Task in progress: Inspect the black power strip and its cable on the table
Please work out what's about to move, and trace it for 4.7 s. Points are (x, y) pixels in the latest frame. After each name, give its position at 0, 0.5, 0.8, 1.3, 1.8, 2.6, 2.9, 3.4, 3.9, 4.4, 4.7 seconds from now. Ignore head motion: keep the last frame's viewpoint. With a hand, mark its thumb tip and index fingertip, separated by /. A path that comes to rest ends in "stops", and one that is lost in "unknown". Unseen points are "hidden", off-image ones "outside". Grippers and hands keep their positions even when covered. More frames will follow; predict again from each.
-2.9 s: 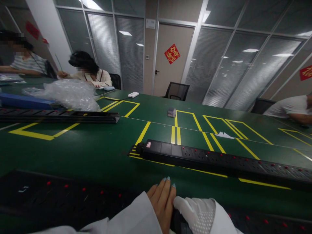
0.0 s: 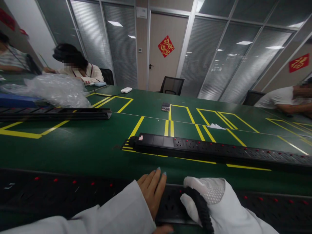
long black power strip with red indicators: (156, 203) (156, 203) (156, 203) (158, 203) (145, 201) (139, 200) stops
dark wiping cloth: (200, 207) (196, 211) (192, 217) (191, 208) (178, 208) (169, 205) (170, 207) stops
left hand: (169, 208)/(166, 175) (169, 201)/(166, 175) (164, 197)/(166, 175) (174, 185)/(181, 178) (164, 183)/(170, 181) (161, 184)/(167, 179) stops
right hand: (189, 192)/(187, 189) (184, 197)/(184, 187) (179, 209)/(180, 180) (196, 192)/(192, 192) (178, 185)/(179, 193) (173, 182)/(172, 192) (171, 185)/(172, 192) (171, 190)/(172, 193) (171, 190)/(173, 193) (171, 189)/(170, 191) (171, 188)/(171, 192)

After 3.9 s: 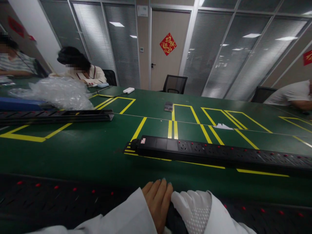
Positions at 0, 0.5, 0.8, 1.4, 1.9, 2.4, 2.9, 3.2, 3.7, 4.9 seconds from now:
right hand: (176, 200)/(178, 203) (175, 198)/(175, 201) (176, 198)/(175, 202) (169, 197)/(174, 198) (175, 201)/(176, 202) (176, 200)/(176, 202) (175, 199)/(175, 201) (174, 201)/(175, 203) (148, 218)/(160, 210) (156, 221)/(165, 214)

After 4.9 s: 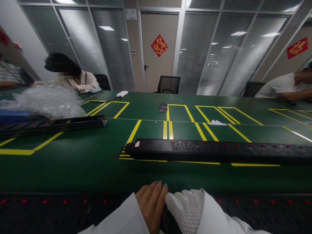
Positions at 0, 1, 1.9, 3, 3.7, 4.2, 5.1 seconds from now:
right hand: (153, 223)/(163, 215) (158, 209)/(165, 204) (167, 199)/(168, 201) (148, 220)/(159, 211) (164, 200)/(166, 200) (159, 207)/(165, 205) (158, 214)/(167, 202)

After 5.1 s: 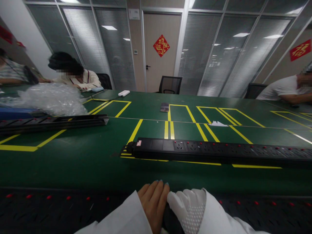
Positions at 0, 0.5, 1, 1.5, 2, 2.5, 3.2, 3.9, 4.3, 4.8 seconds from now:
right hand: (159, 214)/(167, 202) (156, 216)/(165, 204) (164, 206)/(169, 196) (157, 208)/(162, 202) (156, 211)/(163, 201) (162, 204)/(165, 201) (151, 215)/(160, 209) (153, 215)/(159, 208) (160, 207)/(164, 202) (160, 209)/(166, 203)

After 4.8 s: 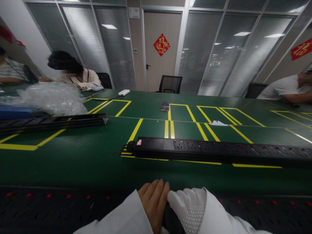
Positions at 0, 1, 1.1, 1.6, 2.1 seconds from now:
right hand: (160, 208)/(166, 202) (169, 220)/(168, 199) (169, 221)/(168, 199) (167, 227)/(168, 201) outside/(172, 221)

